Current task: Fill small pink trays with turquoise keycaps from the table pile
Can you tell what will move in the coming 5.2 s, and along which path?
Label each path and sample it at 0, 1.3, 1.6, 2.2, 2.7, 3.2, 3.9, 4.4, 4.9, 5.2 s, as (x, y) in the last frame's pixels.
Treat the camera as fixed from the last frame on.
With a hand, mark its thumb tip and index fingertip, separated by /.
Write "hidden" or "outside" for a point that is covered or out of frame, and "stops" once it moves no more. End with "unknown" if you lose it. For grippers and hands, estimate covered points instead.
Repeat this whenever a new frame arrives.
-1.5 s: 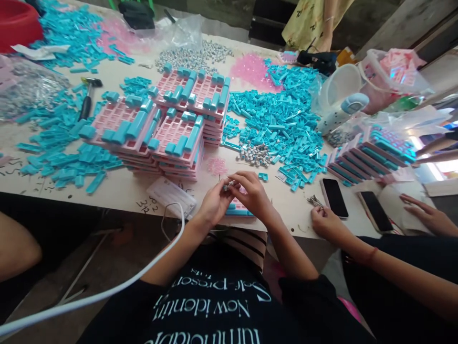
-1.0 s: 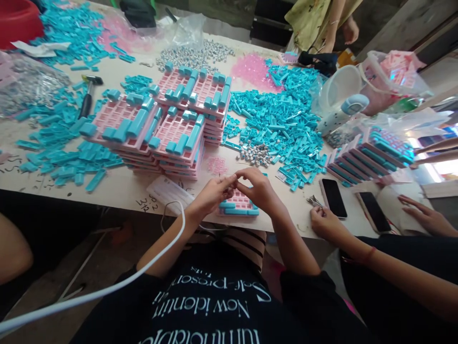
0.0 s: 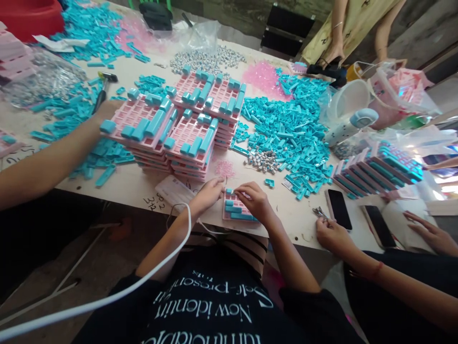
small pink tray with turquoise keycaps: (241, 206) (241, 206) (241, 206) (247, 214) (258, 217) (258, 220) stops
left hand: (225, 187)/(229, 181) (229, 185)/(231, 180) (233, 183)/(231, 181) (229, 212)/(231, 199) (241, 217)/(248, 209) (246, 211)/(244, 209) (248, 212)/(248, 213) stops
right hand: (237, 193)/(233, 192) (234, 177)/(231, 174) (233, 185)/(233, 182) (239, 209)/(237, 204) (254, 218)/(250, 212) (256, 220)/(251, 213) (248, 217)/(239, 210) (245, 228)/(241, 214) (243, 228)/(238, 214) (243, 228)/(237, 216)

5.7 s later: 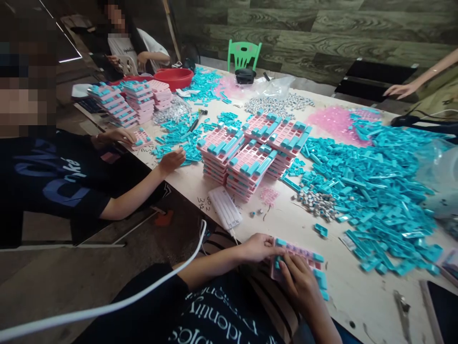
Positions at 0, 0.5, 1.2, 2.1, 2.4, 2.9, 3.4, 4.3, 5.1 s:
small pink tray with turquoise keycaps: (298, 267) (304, 265) (318, 260) (312, 257) (308, 254) (305, 249) stops
left hand: (286, 251)/(284, 252) (290, 253)/(288, 245) (305, 260)/(306, 249) (297, 249)/(296, 237) (296, 240)/(290, 236) (292, 234)/(287, 234) (294, 235)/(283, 233) (288, 232)/(283, 234) (286, 232)/(281, 234)
right hand: (282, 265)/(276, 253) (297, 261)/(293, 245) (313, 258)/(309, 240) (303, 246)/(298, 229) (297, 243)/(294, 238) (303, 242)/(303, 237) (298, 242)/(296, 238) (291, 237)/(292, 243) (290, 235)/(294, 245)

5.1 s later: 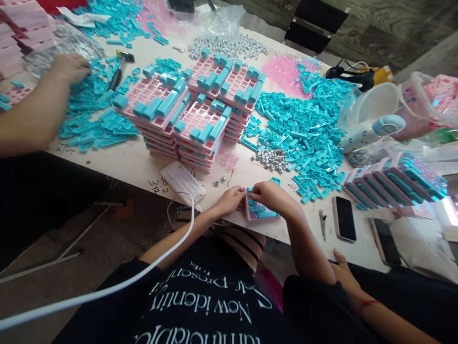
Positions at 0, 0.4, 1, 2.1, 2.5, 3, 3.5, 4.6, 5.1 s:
left hand: (248, 193)/(244, 196) (248, 192)/(246, 195) (250, 192)/(247, 195) (251, 194)/(246, 195) (253, 194)/(247, 194) (254, 194)/(246, 195) (253, 194)/(246, 194) (261, 217)/(258, 201) (261, 217)/(257, 206)
right hand: (252, 195)/(256, 202) (267, 194)/(267, 198) (267, 199)/(265, 196) (252, 196)/(246, 194) (252, 205)/(246, 194) (255, 201)/(247, 195) (254, 201)/(247, 194) (259, 208)/(258, 193) (257, 207)/(257, 196)

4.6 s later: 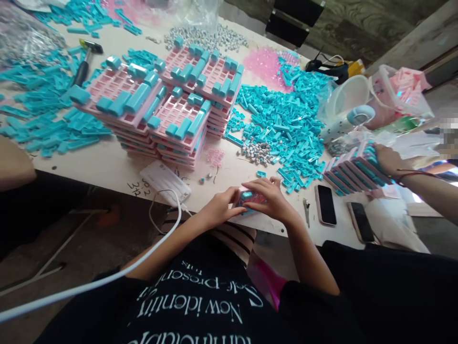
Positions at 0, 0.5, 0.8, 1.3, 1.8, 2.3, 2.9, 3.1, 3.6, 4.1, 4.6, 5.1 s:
small pink tray with turquoise keycaps: (252, 201) (249, 201) (248, 202) (248, 205) (248, 204) (241, 203) (240, 198) stops
left hand: (246, 211)/(243, 195) (246, 211)/(242, 200) (243, 209)/(243, 198) (242, 206)/(240, 202) (239, 198)/(237, 195) (233, 195)/(231, 192) (224, 171)/(229, 177) (232, 173)/(232, 180) (236, 178)/(233, 189) (233, 179)/(231, 190) (232, 181)/(231, 193) (217, 187)/(223, 180)
right hand: (244, 202)/(242, 187) (242, 202)/(242, 190) (241, 201)/(242, 191) (242, 200)/(241, 193) (244, 186)/(242, 177) (205, 180)/(198, 178) (227, 179)/(223, 172) (231, 179)/(228, 174) (236, 184)/(236, 179) (234, 185)/(233, 181) (238, 185)/(236, 185) (231, 191)/(230, 191)

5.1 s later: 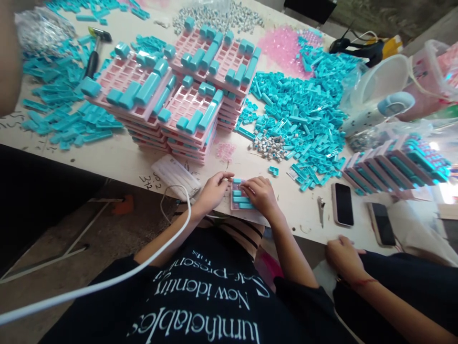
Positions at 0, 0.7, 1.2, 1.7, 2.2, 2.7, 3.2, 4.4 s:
small pink tray with turquoise keycaps: (248, 195) (249, 196) (248, 196) (247, 197) (250, 197) (250, 197) (251, 197) (249, 221)
left hand: (228, 182)/(233, 175) (227, 183)/(230, 179) (227, 160)/(226, 153) (232, 165)/(233, 163) (253, 178)/(250, 170) (251, 178)/(245, 173) (225, 211)/(221, 226) (240, 216)/(241, 220)
right hand: (242, 187)/(241, 187) (242, 187)/(241, 187) (241, 188)/(240, 188) (240, 188)/(241, 187) (247, 183)/(245, 174) (247, 183)/(247, 179) (248, 205)/(246, 199) (244, 221)/(236, 214)

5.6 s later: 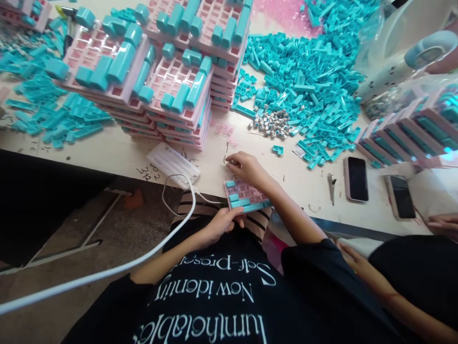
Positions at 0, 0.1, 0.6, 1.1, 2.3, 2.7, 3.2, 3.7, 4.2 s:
small pink tray with turquoise keycaps: (247, 194) (249, 193) (249, 191) (250, 191) (241, 178) (235, 178) (248, 176) (248, 179) (250, 182)
small grey key switch: (226, 161) (236, 160) (258, 178) (275, 177) hidden hidden hidden hidden hidden
left hand: (244, 207)/(246, 218) (242, 203)/(243, 215) (242, 207)/(241, 216) (241, 207)/(238, 219) (246, 199)/(249, 208) (234, 197)/(240, 208) (236, 214)/(242, 211) (241, 220)/(239, 211) (248, 229)/(243, 207)
right hand: (228, 165)/(226, 162) (237, 165)/(234, 160) (261, 185)/(258, 179) (276, 180)/(275, 175) (264, 199)/(260, 189) (253, 196)/(246, 192) (255, 197)/(252, 193) (252, 200)/(251, 195) (253, 214)/(253, 204)

